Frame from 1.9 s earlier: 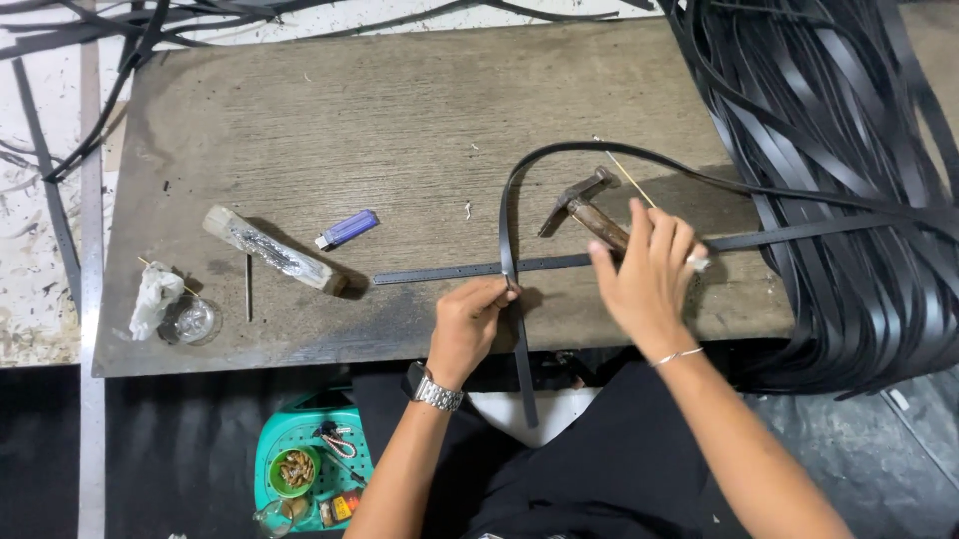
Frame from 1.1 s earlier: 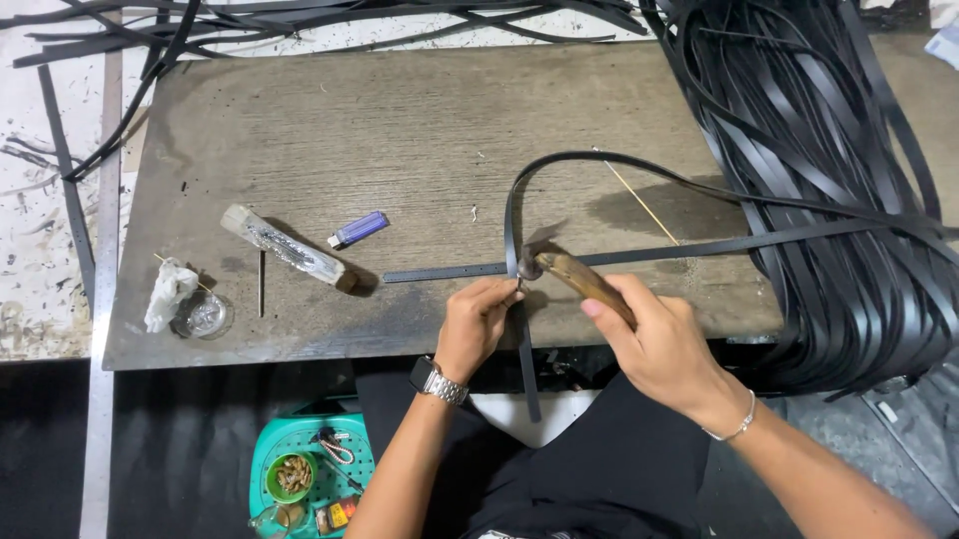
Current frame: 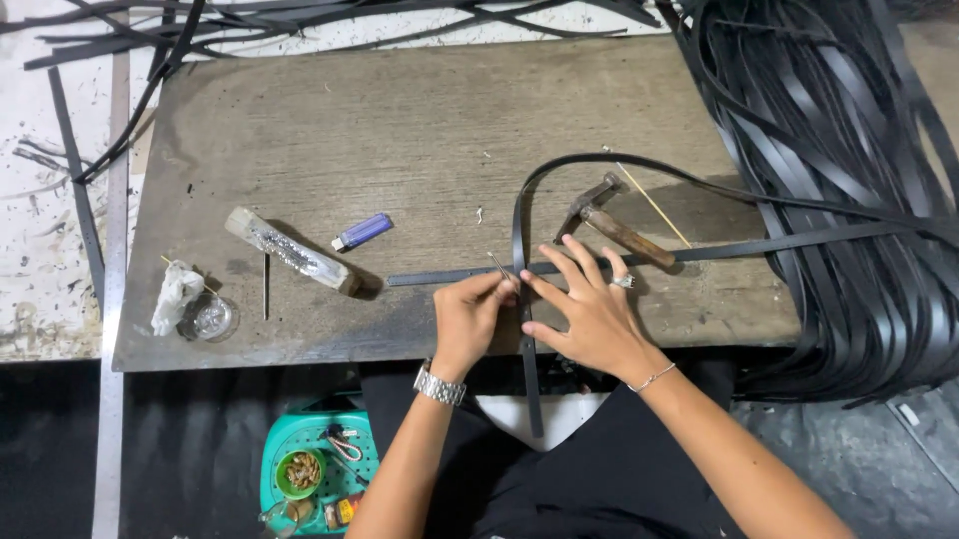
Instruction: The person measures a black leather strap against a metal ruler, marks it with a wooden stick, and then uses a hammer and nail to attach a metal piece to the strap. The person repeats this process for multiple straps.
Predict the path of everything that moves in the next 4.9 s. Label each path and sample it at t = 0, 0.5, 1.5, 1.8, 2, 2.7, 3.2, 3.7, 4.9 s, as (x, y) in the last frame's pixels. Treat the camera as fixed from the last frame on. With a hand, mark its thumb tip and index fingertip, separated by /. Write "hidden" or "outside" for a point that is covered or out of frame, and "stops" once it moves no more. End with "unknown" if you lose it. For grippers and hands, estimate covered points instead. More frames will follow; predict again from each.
wooden-handled claw hammer: (611, 228) (611, 228) (611, 228) (611, 228) (611, 228) (611, 228) (604, 223) (580, 305) (606, 232)
small nail-like metal punch: (499, 268) (509, 275) (518, 289) (515, 285) (518, 286) (525, 285) (523, 293) (522, 298) (490, 269)
left hand: (512, 285)/(517, 280) (518, 291)/(521, 282) (518, 298)/(525, 289) (518, 294)/(524, 286) (513, 295)/(521, 286) (522, 299)/(528, 294) (515, 304)/(526, 295) (518, 306)/(527, 302) (506, 286)/(511, 282)
right hand: (522, 327)/(528, 278) (521, 344)/(530, 294) (847, 294)/(788, 323) unknown

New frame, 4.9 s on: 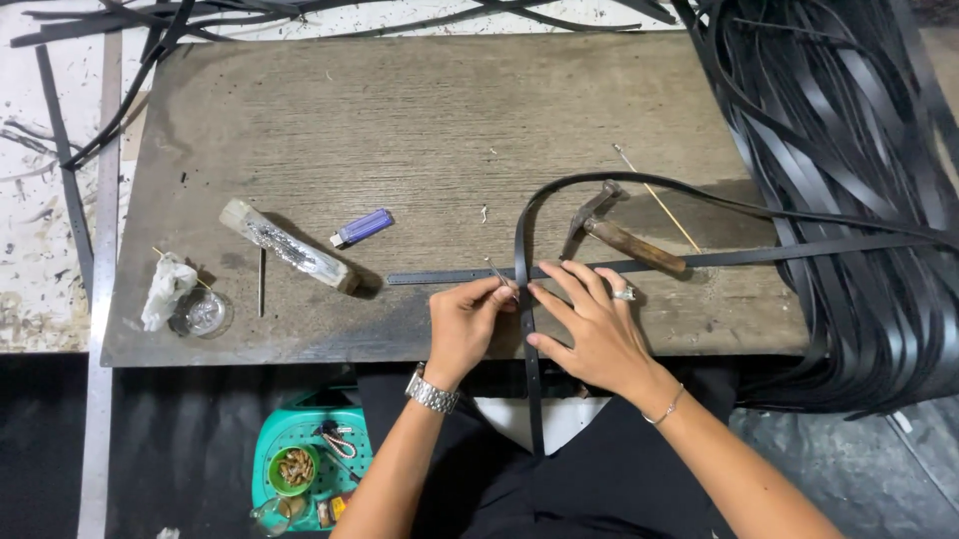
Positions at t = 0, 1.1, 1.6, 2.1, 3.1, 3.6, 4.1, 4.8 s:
wooden-handled claw hammer: (616, 238) (616, 238) (623, 236) (607, 299) (614, 238) (614, 238) (614, 238) (608, 232)
small nail-like metal punch: (496, 273) (518, 284) (526, 295) (529, 295) (514, 287) (512, 281) (514, 282) (526, 294)
right hand: (528, 338)/(533, 290) (528, 337)/(538, 305) (622, 256)/(639, 248) (606, 339)/(618, 315) (522, 333)/(524, 275) (523, 349)/(525, 288) (524, 349)/(526, 290) (610, 251)/(631, 240)

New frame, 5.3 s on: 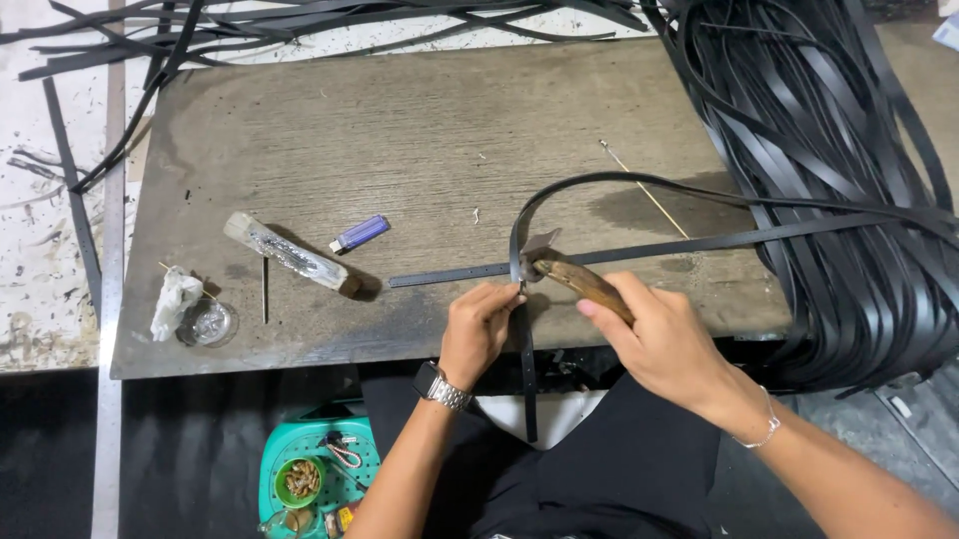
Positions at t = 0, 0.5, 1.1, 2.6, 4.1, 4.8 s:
wooden-handled claw hammer: (580, 281) (595, 271) (601, 227) (595, 225) (591, 218) (606, 229)
small nail-like metal punch: (521, 287) (521, 286) (523, 288) (512, 282) (520, 284) (499, 267)
left hand: (515, 297)/(525, 290) (518, 296)/(526, 290) (516, 296)/(526, 290) (509, 290)/(524, 287) (512, 294)/(522, 286) (511, 281)/(513, 274)
right hand: (588, 310)/(594, 294) (595, 302)/(605, 290) (540, 296)/(538, 254) (583, 256)/(599, 228) (583, 272)/(576, 236) (517, 324)/(524, 284)

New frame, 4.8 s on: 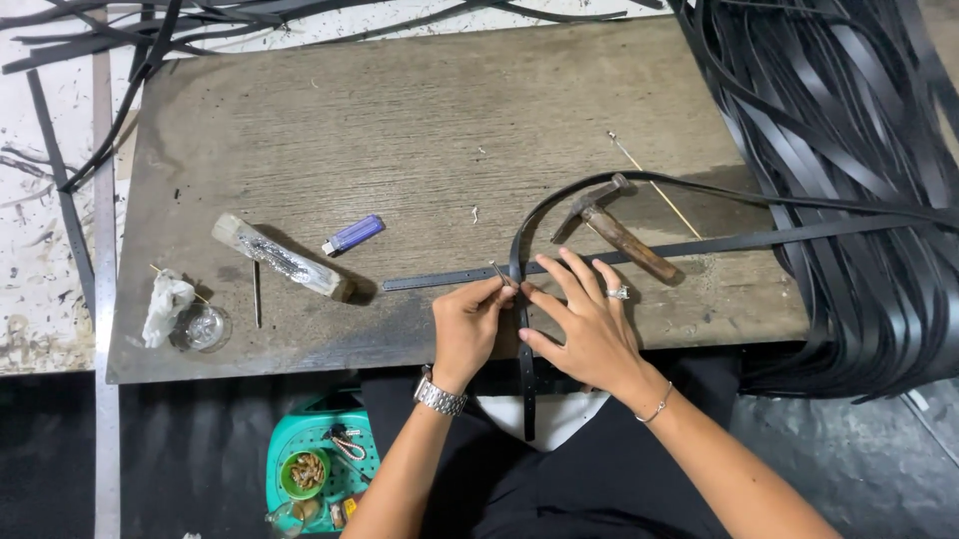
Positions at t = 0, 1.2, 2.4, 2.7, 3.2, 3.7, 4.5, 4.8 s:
wooden-handled claw hammer: (613, 232) (585, 284) (626, 233) (626, 233) (626, 233) (618, 229) (577, 292) (614, 242)
small nail-like metal punch: (499, 273) (519, 288) (501, 276) (498, 274) (502, 273) (517, 289) stops
right hand: (518, 331)/(525, 290) (584, 313)/(590, 280) (519, 323)/(519, 273) (520, 342)/(527, 297) (517, 343)/(532, 300) (626, 253)/(651, 231) (596, 327)/(611, 308) (614, 273)/(631, 257)

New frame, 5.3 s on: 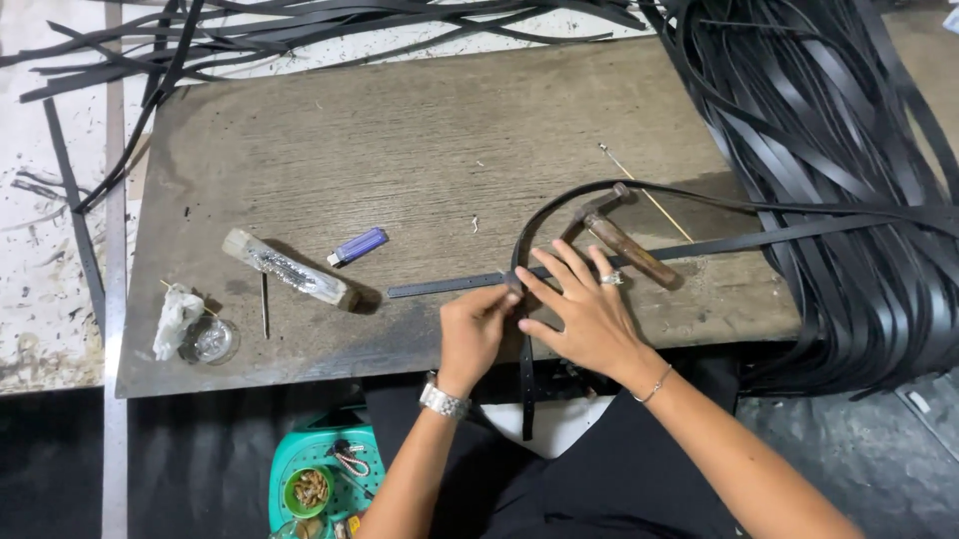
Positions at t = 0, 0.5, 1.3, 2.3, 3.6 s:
wooden-handled claw hammer: (614, 238) (614, 238) (610, 233) (562, 301) (602, 255)
small nail-like metal punch: (509, 287) (499, 277) (515, 286) (518, 296) (486, 276)
left hand: (512, 296)/(517, 290) (510, 292)/(512, 284) (507, 300)/(520, 287) (511, 303)/(524, 305) (481, 301)/(473, 301)
right hand: (518, 325)/(517, 274) (519, 341)/(521, 291) (601, 264)/(624, 233) (570, 327)/(581, 320) (517, 317)/(526, 299)

